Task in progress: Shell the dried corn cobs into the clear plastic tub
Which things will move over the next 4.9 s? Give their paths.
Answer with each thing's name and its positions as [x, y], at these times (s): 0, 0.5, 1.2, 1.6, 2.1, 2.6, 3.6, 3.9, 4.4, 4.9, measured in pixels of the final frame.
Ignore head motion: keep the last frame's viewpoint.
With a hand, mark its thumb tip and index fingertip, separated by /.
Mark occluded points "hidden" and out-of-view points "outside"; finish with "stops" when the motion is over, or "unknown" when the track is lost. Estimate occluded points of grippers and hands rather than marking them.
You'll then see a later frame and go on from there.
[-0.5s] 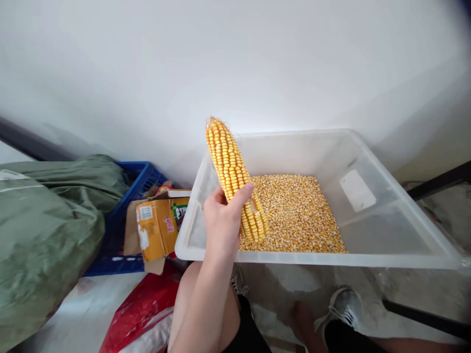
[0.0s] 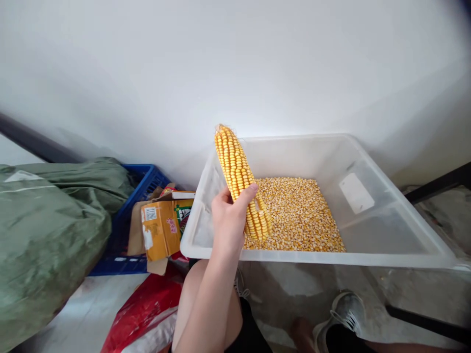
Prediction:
dried yellow corn cob: [242, 182] [240, 182] [282, 192] [297, 184] [318, 181] [343, 173] [288, 187] [288, 185] [289, 184] [291, 187]
purple-handled screwdriver: hidden [295, 324] [267, 221] hidden hidden hidden hidden hidden hidden hidden
left hand: [256, 185]/[252, 188] [253, 186]/[250, 187] [232, 233]/[240, 214] unknown

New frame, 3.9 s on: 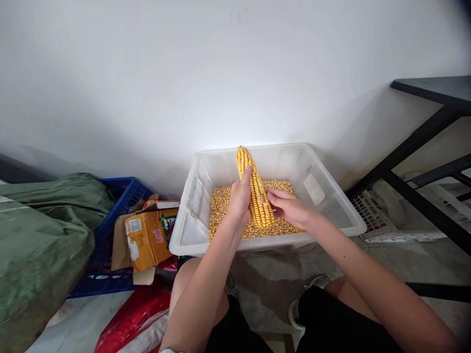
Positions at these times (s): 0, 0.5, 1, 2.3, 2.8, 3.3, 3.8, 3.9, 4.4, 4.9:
dried yellow corn cob: [255, 187] [256, 187] [259, 189] [296, 186] [245, 165] [230, 168] [233, 172] [235, 171] [248, 171] [254, 169]
purple-handled screwdriver: hidden hidden hidden hidden [230, 238] [223, 242] [234, 230] [243, 216] [283, 159] [279, 175]
left hand: [252, 165]/[261, 176] [253, 164]/[263, 177] [255, 166]/[261, 179] [299, 196]/[297, 189] [255, 172]/[242, 159] [238, 175]/[229, 163] [242, 177]/[228, 169] [244, 179]/[235, 173] [257, 177]/[249, 174] [263, 184]/[247, 167]
right hand: [264, 194]/[256, 193] [264, 195]/[254, 196] [262, 192]/[255, 196] [288, 169]/[294, 174] [255, 191]/[253, 196] [237, 247]/[229, 247] [247, 229]/[245, 228] [257, 218]/[257, 218] [275, 164]/[273, 168] [268, 184]/[264, 180]

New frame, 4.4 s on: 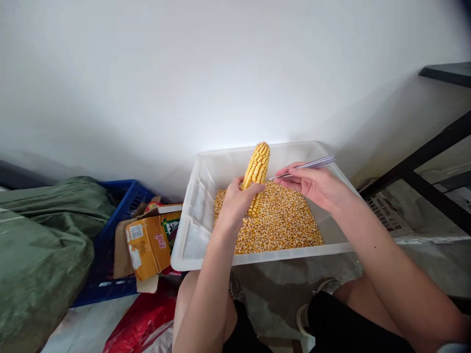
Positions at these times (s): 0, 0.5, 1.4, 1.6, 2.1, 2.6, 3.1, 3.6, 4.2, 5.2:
dried yellow corn cob: [255, 176] [262, 174] [265, 176] [264, 176] [270, 177] [278, 180] [274, 179] [273, 178] [269, 181] [263, 180]
purple-handled screwdriver: [302, 168] [300, 191] [312, 184] [312, 190] [314, 199] [317, 187] [319, 196] [338, 190] [316, 188] [311, 190]
left hand: [266, 184]/[256, 179] [273, 192]/[255, 171] [265, 195]/[258, 172] [276, 195]/[260, 174] [281, 195]/[263, 178] [285, 211]/[271, 183] [284, 206]/[265, 179] [274, 191]/[266, 175] [279, 196]/[263, 178] [275, 196]/[259, 174]
right hand: [288, 170]/[285, 173] [282, 195]/[277, 190] [300, 188]/[294, 180] [298, 194]/[289, 186] [297, 203]/[288, 195] [307, 190]/[298, 187] [300, 200]/[292, 195] [318, 193]/[320, 187] [299, 191]/[301, 186] [299, 193]/[300, 189]

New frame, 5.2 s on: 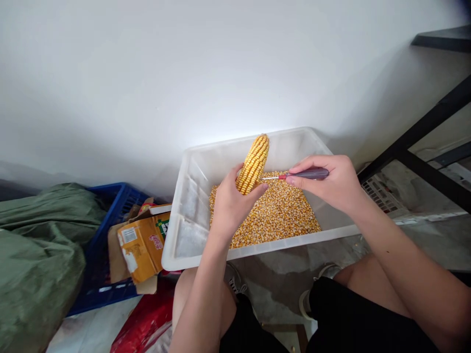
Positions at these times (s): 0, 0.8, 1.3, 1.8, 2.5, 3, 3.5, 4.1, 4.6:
dried yellow corn cob: [252, 171] [251, 170] [261, 171] [262, 170] [259, 171] [257, 171] [264, 174] [263, 174] [269, 175]
purple-handled screwdriver: [298, 176] [290, 190] [298, 174] [306, 178] [303, 183] [296, 181] [303, 178] [280, 192] [305, 176]
left hand: [265, 187]/[248, 165] [264, 184]/[246, 166] [271, 198]/[255, 168] [272, 195]/[255, 167] [267, 191]/[254, 166] [264, 190]/[253, 168] [270, 197]/[259, 170] [268, 196]/[260, 168] [274, 196]/[265, 173]
right hand: [288, 181]/[290, 176] [282, 192]/[282, 192] [287, 180]/[289, 178] [296, 181]/[294, 177] [295, 187]/[293, 187] [289, 184]/[289, 187] [292, 183]/[294, 182] [289, 204]/[286, 211] [296, 182]/[300, 181]

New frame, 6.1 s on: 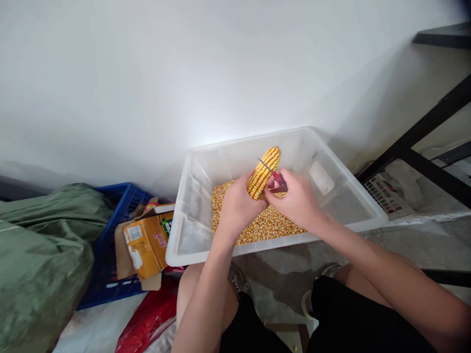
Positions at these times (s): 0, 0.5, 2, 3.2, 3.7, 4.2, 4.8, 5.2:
dried yellow corn cob: [262, 176] [261, 174] [243, 181] [262, 174] [258, 169] [263, 170] [263, 170] [267, 171]
purple-handled screwdriver: [277, 178] [279, 175] [258, 200] [275, 183] [302, 169] [304, 173] [306, 176] [302, 181]
left hand: [265, 196]/[265, 174] [264, 194]/[260, 170] [250, 195]/[240, 178] [267, 191]/[264, 171] [268, 187]/[250, 163] [271, 192]/[264, 174] [271, 194]/[263, 173] [269, 197]/[262, 171]
right hand: [270, 189]/[274, 188] [267, 187]/[279, 187] [259, 199]/[264, 206] [271, 187]/[275, 195] [294, 171]/[291, 177] [290, 174]/[290, 183] [294, 176]/[309, 193] [293, 181]/[316, 201]

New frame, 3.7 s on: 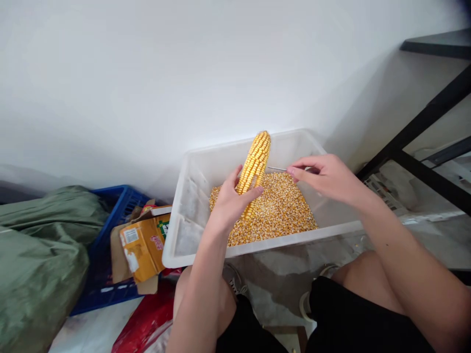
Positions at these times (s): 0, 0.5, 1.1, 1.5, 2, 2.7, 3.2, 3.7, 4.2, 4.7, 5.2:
dried yellow corn cob: [254, 171] [258, 171] [259, 172] [262, 172] [263, 178] [269, 182] [266, 180] [272, 185] [265, 182] [260, 177] [257, 171]
purple-handled screwdriver: [296, 171] [298, 174] [300, 177] [295, 182] [293, 186] [302, 187] [282, 193] [301, 192] [283, 193] [273, 183] [272, 179]
left hand: [263, 188]/[247, 165] [266, 193]/[259, 176] [266, 195]/[259, 174] [264, 198]/[258, 173] [262, 203]/[262, 178] [267, 210]/[271, 182] [264, 208]/[266, 181] [265, 213]/[270, 182] [263, 207]/[265, 182] [261, 201]/[262, 181] [265, 192]/[258, 171]
right hand: [289, 173]/[286, 178] [285, 175]/[285, 184] [288, 177]/[303, 193] [287, 182]/[310, 202] [283, 187]/[308, 204] [294, 190]/[320, 198] [287, 194]/[300, 212] [293, 196]/[319, 204] [287, 197]/[297, 210] [266, 191]/[271, 194] [267, 182]/[269, 186]

